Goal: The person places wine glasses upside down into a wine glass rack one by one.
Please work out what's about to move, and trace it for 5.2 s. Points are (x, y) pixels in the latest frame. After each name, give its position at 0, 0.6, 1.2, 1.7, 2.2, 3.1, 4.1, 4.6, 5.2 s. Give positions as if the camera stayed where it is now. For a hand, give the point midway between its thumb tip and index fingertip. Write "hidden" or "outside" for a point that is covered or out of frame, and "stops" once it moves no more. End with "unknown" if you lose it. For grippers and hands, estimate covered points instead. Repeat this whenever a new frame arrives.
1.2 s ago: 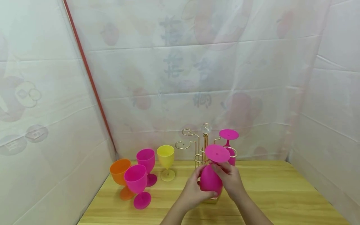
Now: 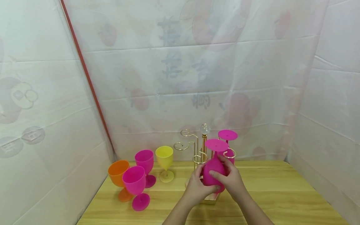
pink plastic wine glass: (214, 169) (217, 169) (220, 170) (223, 171) (224, 174) stops
left hand: (218, 174) (220, 174) (223, 176) (227, 178) (228, 181) (227, 180) (225, 179) (215, 176) (199, 170)
right hand: (217, 165) (220, 164) (223, 164) (228, 165) (227, 170) stops

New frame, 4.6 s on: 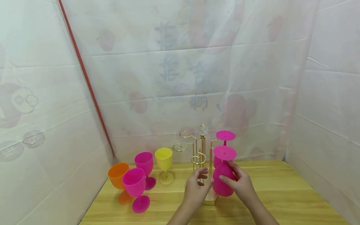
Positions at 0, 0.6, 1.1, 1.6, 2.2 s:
left hand: (214, 176) (199, 171) (201, 178) (201, 183) (202, 183)

